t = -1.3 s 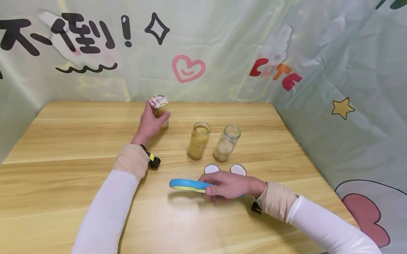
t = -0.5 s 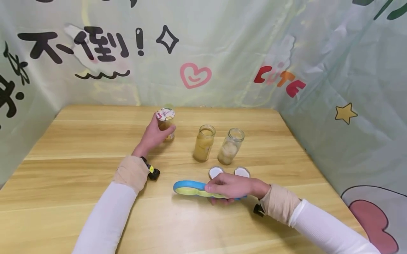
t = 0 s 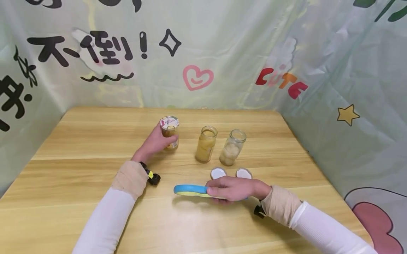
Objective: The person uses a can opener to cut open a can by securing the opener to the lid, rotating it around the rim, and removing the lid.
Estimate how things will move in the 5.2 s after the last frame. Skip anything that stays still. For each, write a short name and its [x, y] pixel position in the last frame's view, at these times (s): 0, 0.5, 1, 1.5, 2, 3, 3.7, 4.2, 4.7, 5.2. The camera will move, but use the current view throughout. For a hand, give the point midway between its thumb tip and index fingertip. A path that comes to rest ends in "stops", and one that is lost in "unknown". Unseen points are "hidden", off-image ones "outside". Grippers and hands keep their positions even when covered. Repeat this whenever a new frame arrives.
glass jar of yellow fruit with label: [170, 135] [171, 140] [176, 150] [178, 157] stops
patterned jar lid with white underside: [169, 122] [170, 128] [176, 139] [177, 146] stops
blue and yellow jar opener: [209, 192] [206, 182] [204, 163] [201, 148] [198, 148] stops
left hand: [177, 128] [180, 138] [187, 149] [189, 156] [189, 152] stops
right hand: [213, 198] [211, 187] [210, 170] [202, 151] [201, 150] [198, 153] stops

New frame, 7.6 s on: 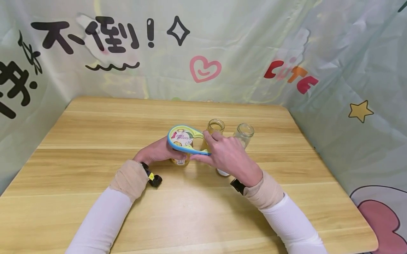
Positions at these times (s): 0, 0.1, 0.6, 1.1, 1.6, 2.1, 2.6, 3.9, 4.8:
glass jar of yellow fruit with label: [181, 154] [181, 154] [180, 157] [179, 159] [179, 161] [180, 162] [181, 166] [181, 161] [182, 145]
patterned jar lid with white underside: [182, 138] [182, 138] [181, 141] [180, 143] [180, 144] [181, 145] [181, 148] [185, 144] [179, 159]
blue and yellow jar opener: [204, 145] [204, 145] [203, 145] [203, 146] [203, 146] [204, 147] [204, 149] [207, 147] [203, 161]
left hand: [192, 149] [192, 149] [191, 153] [190, 155] [190, 155] [190, 157] [190, 162] [193, 162] [193, 150]
right hand: [203, 150] [203, 149] [201, 149] [200, 149] [200, 150] [201, 151] [202, 152] [206, 149] [202, 163]

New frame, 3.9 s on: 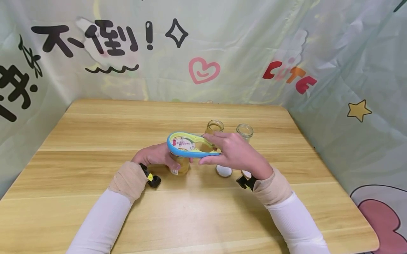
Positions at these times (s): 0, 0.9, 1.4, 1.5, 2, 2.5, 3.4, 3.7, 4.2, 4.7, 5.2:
glass jar of yellow fruit with label: [181, 162] [181, 146] [181, 140] stops
patterned jar lid with white underside: [184, 145] [178, 160] [179, 162] [178, 162] [180, 171] [180, 177] [181, 177] [185, 170] [183, 175] stops
blue and yellow jar opener: [206, 147] [202, 161] [202, 163] [202, 163] [202, 170] [203, 173] [203, 176] [206, 172] [206, 179] stops
left hand: [192, 163] [192, 151] [191, 140] [191, 139] [191, 135] stops
right hand: [205, 150] [200, 163] [199, 165] [199, 165] [200, 174] [210, 179] [205, 179] [206, 175] [204, 178] [204, 178] [204, 182]

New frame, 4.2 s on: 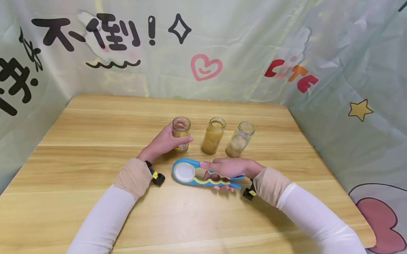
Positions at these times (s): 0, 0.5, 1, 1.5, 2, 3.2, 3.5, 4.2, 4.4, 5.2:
blue and yellow jar opener: [207, 176] [208, 178] [207, 177] [207, 177] [207, 178] [210, 174] [217, 169] [227, 169] [231, 169] [239, 170]
right hand: [205, 175] [205, 175] [205, 179] [207, 188] [205, 189] [210, 181] [215, 169] [228, 168] [232, 169] [241, 169]

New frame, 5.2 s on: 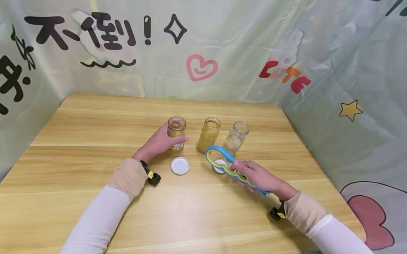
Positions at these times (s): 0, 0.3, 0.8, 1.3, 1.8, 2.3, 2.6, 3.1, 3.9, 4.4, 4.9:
blue and yellow jar opener: [234, 169] [234, 169] [242, 168] [252, 171] [262, 169] [268, 166] [266, 159] [263, 153] stops
right hand: [236, 168] [237, 170] [243, 167] [254, 171] [264, 167] [274, 170] [272, 164] [268, 156] [266, 154] [264, 155] [264, 158]

